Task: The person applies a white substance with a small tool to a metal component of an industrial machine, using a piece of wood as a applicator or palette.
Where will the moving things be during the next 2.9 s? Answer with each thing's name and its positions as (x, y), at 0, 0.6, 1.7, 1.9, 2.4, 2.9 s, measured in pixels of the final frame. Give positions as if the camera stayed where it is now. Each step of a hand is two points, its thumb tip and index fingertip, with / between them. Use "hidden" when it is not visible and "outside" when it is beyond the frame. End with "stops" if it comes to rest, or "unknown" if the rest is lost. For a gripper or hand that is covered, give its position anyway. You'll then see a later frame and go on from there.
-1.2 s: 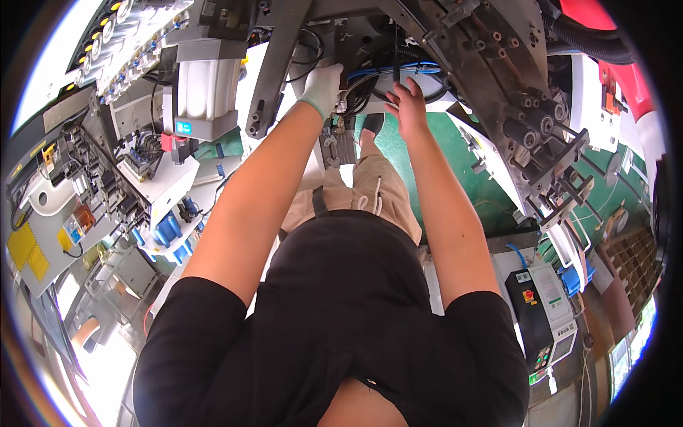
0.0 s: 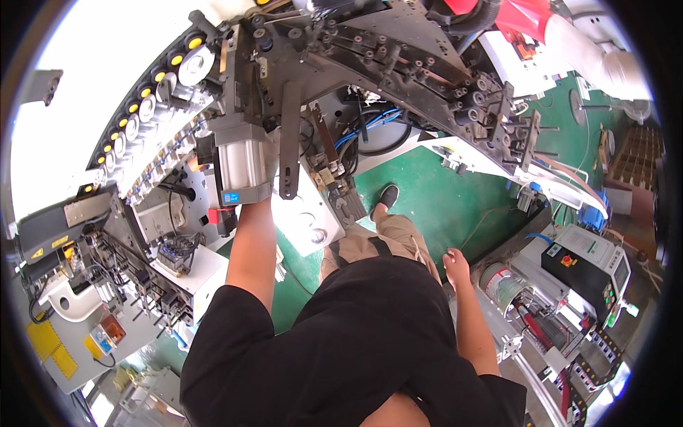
left hand: (274, 144)/(257, 131) (339, 196)/(321, 183) (428, 144)/(428, 145) (437, 153)/(440, 160) (436, 170)/(433, 170) (457, 194)/(450, 192)
right hand: (444, 257)/(450, 250) (509, 192)/(507, 189) (528, 151)/(526, 147) (531, 153)/(530, 142) (524, 224)/(530, 217) (489, 262)/(488, 259)

